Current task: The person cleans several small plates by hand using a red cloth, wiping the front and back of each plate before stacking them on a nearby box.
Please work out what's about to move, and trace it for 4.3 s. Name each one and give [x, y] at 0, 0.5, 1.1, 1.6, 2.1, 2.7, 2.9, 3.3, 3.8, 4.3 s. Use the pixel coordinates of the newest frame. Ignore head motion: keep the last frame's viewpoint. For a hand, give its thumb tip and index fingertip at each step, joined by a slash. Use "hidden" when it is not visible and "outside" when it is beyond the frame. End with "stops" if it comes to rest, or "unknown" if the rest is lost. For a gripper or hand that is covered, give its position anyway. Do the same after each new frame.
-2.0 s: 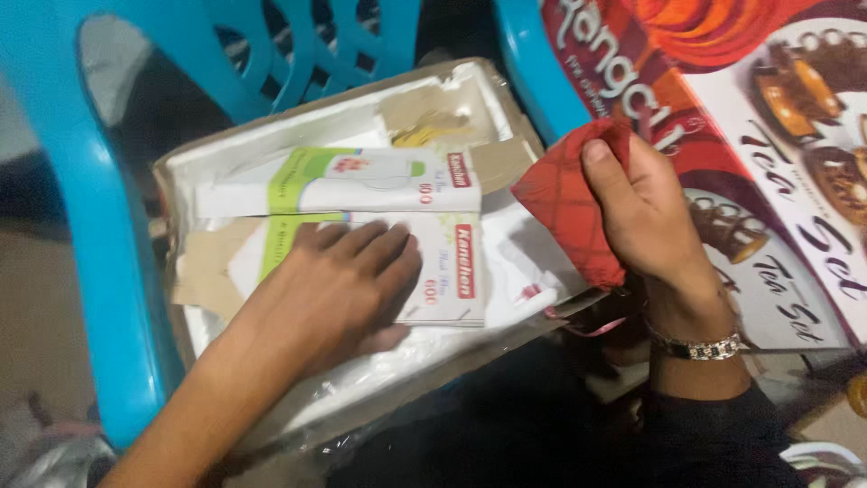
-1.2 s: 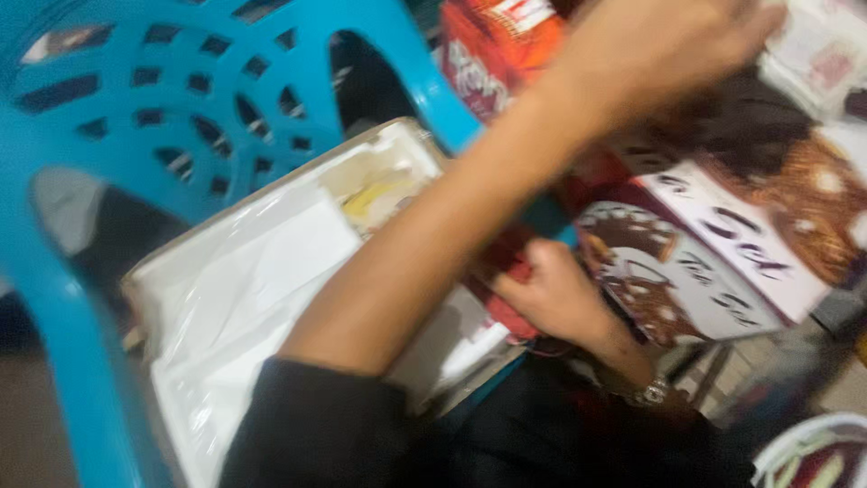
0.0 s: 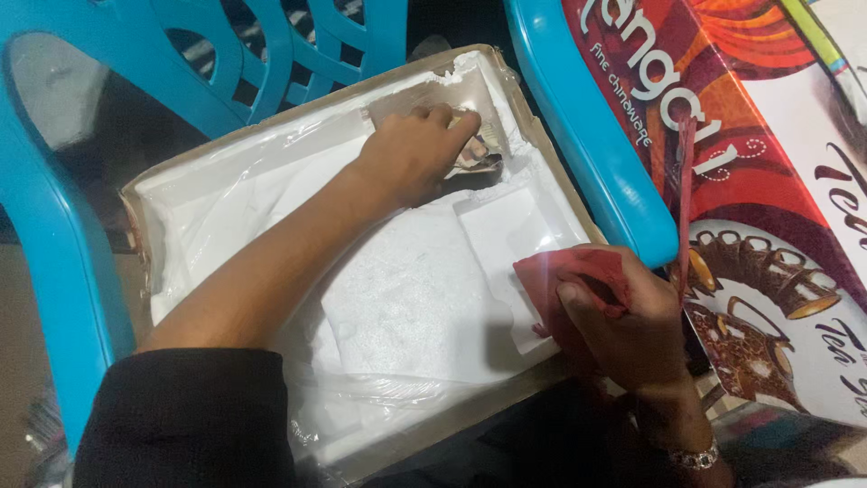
red checked cloth: [569, 291] [568, 293] [564, 305] [573, 301] [570, 296] [559, 297] [562, 294] [515, 222] [402, 344] [405, 358]
white floral saucer: hidden [452, 145] [199, 114] [226, 196] [217, 217] [241, 197] [230, 204] [343, 286] [377, 314] [390, 322]
paper-wrapped stack of saucers: [463, 144] [445, 125] [208, 131] [206, 217] [168, 254] [155, 270] stops
left hand: [461, 180]/[472, 121] [429, 136]/[438, 79] [178, 118]/[170, 86] [186, 206]/[180, 182] [178, 208]/[111, 166] [167, 196]/[141, 173] [164, 209]/[153, 185] [258, 277]/[258, 244] [393, 406]/[317, 277] [379, 399]/[334, 274]
right hand: [568, 286]/[571, 259] [567, 286]/[571, 261] [563, 293]/[567, 269] [564, 295]/[567, 270] [563, 286]/[571, 270] [553, 290]/[560, 268] [557, 287]/[564, 264] [534, 218]/[503, 186] [418, 400]/[361, 353] [432, 390]/[367, 348]

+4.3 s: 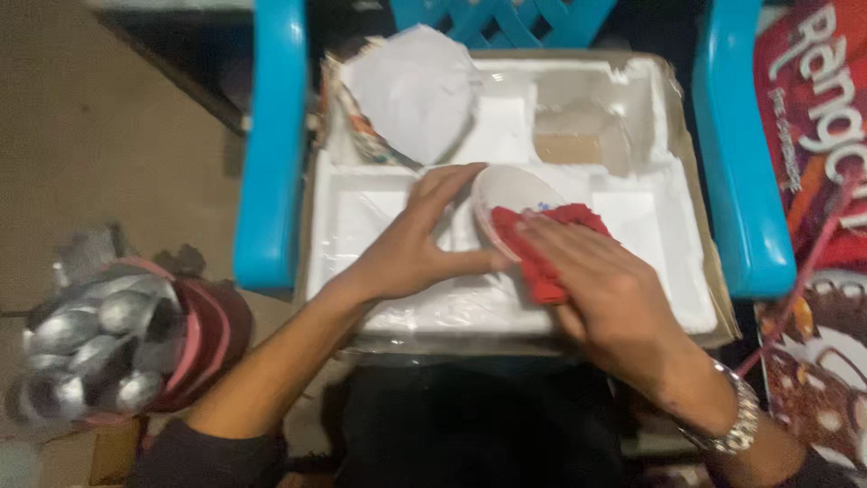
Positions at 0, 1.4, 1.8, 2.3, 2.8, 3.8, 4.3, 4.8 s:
red checked cloth: [545, 244] [375, 191] [413, 260] [409, 238] [415, 141] [396, 174] [368, 232] [392, 135]
white floral saucer: [528, 217] [417, 212] [413, 184] [406, 174] [405, 209] [417, 226] [401, 190] [418, 221]
left hand: [501, 278]/[482, 165] [342, 160]/[428, 117] [331, 167]/[411, 100] [309, 159]/[392, 83] [319, 180]/[384, 122] [334, 191]/[400, 127] [322, 172]/[387, 105] [341, 174]/[415, 119]
right hand: [551, 285]/[520, 221] [402, 207]/[382, 184] [416, 266]/[408, 251] [410, 219]/[395, 204] [476, 113]/[396, 116] [422, 217]/[366, 152] [413, 255]/[388, 219] [399, 193]/[404, 162]

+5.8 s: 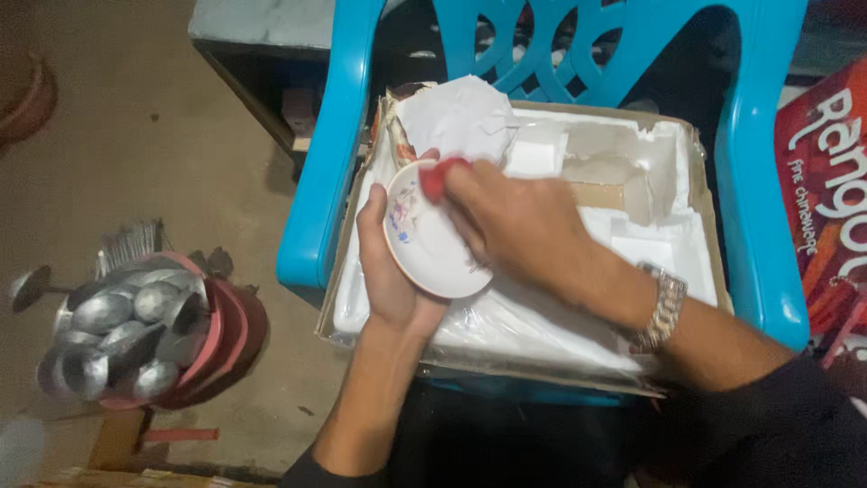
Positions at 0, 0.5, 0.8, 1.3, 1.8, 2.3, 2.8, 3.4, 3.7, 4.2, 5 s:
red checked cloth: [442, 179] [420, 241] [444, 203] [421, 286] [422, 204] [421, 255] [493, 132] [495, 147] [463, 156] [418, 123] [420, 153]
white floral saucer: [440, 230] [432, 240] [460, 268] [434, 258] [463, 276] [417, 256] [454, 247] [496, 270] stops
left hand: [378, 184]/[447, 155] [376, 192]/[441, 165] [414, 202]/[484, 192] [380, 208]/[448, 181] [401, 213]/[472, 193] [358, 212]/[426, 173] [380, 196]/[451, 173] [456, 220]/[438, 168] [448, 189]/[441, 183] [365, 145]/[354, 145] [363, 149]/[360, 146]
right hand: [437, 211]/[454, 196] [436, 261]/[437, 246] [447, 235]/[464, 223] [436, 318]/[441, 311] [422, 233]/[451, 227] [434, 287]/[435, 272] [551, 114]/[481, 100] [511, 176]/[493, 100] [503, 151]/[508, 103] [488, 182]/[482, 151] [488, 175]/[509, 105]

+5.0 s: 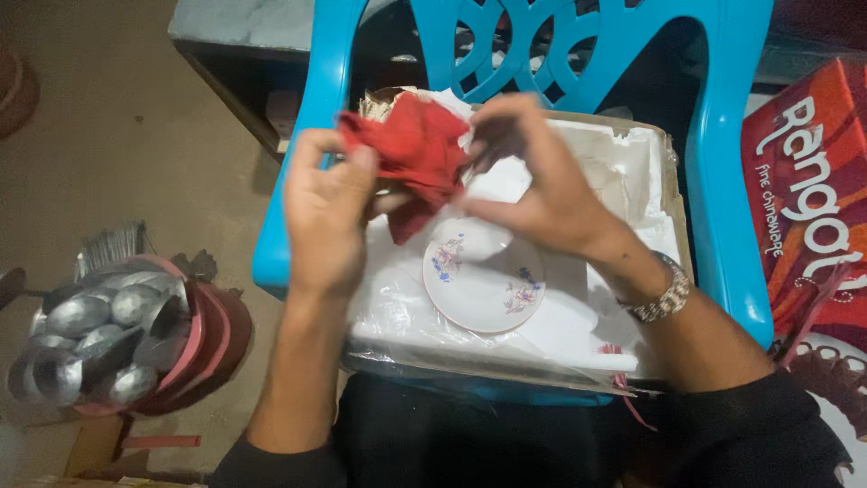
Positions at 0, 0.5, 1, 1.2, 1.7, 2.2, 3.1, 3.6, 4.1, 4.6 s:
red checked cloth: [409, 156] [441, 167] [434, 175] [469, 204] [419, 117] [512, 117] [524, 181] [464, 167] [417, 139] [486, 141]
left hand: [353, 151]/[350, 148] [429, 186]/[410, 179] [383, 162]/[371, 158] [405, 180]/[385, 150] [220, 131]/[233, 85] [364, 157]/[391, 100] [464, 170]/[475, 104] [492, 227]/[505, 185] [466, 175]/[475, 127] [391, 170]/[401, 130]
right hand: [477, 179]/[497, 110] [459, 210]/[469, 172] [493, 136]/[504, 133] [512, 109]/[516, 101] [594, 77]/[592, 34] [669, 72]/[571, 17] [509, 265]/[480, 215] [475, 220]/[461, 167] [481, 186]/[483, 105] [580, 99]/[533, 97]

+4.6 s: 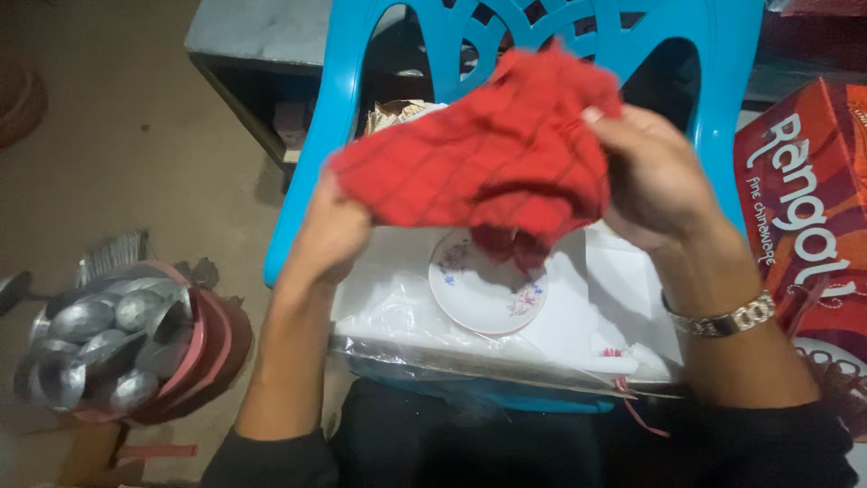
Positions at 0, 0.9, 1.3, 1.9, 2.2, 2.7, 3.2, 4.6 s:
red checked cloth: [494, 156] [533, 215] [568, 159] [492, 182] [474, 188] [425, 230] [405, 229] [428, 261]
white floral saucer: [488, 278] [488, 278] [492, 275] [429, 192] [417, 201] [444, 230] [432, 218] [414, 251]
left hand: [402, 180]/[411, 143] [506, 239]/[520, 173] [462, 264]/[447, 238] [421, 225]/[412, 182] [392, 205]/[395, 177] [348, 211]/[422, 173] [356, 204]/[424, 188] [360, 220]/[425, 183]
right hand: [586, 118]/[541, 116] [527, 226]/[511, 196] [585, 147]/[572, 126] [522, 206]/[488, 145] [478, 252]/[444, 202] [416, 313]/[395, 266] [421, 280]/[386, 241] [448, 293]/[433, 274]

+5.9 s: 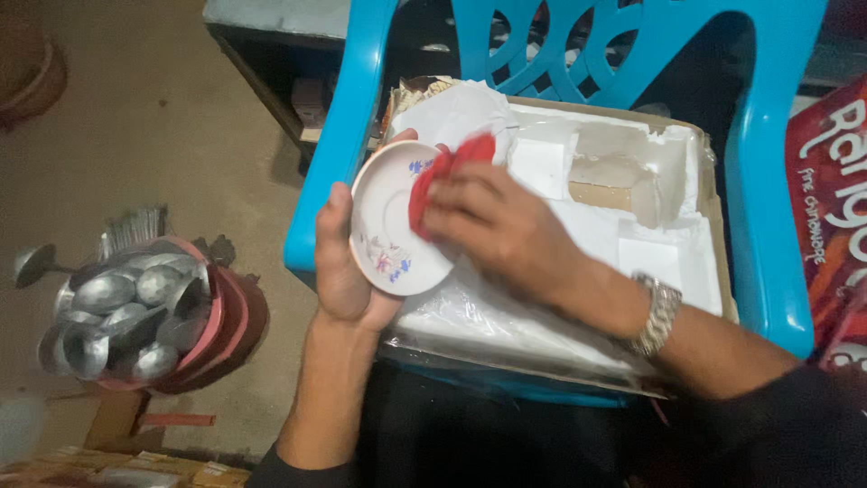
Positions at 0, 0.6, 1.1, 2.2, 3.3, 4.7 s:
red checked cloth: [444, 183] [414, 237] [427, 209] [424, 211] [444, 250] [437, 180]
white floral saucer: [406, 217] [433, 219] [434, 240] [442, 252] [453, 239] [441, 246]
left hand: [336, 182]/[417, 141] [360, 174]/[446, 158] [383, 195]/[445, 175] [394, 203]/[450, 183] [404, 207]/[465, 190] [372, 204]/[434, 171]
right hand: [436, 233]/[421, 213] [440, 275]/[411, 256] [427, 244]/[419, 219] [432, 245]/[422, 226] [447, 293]/[423, 270] [436, 237]/[422, 200]

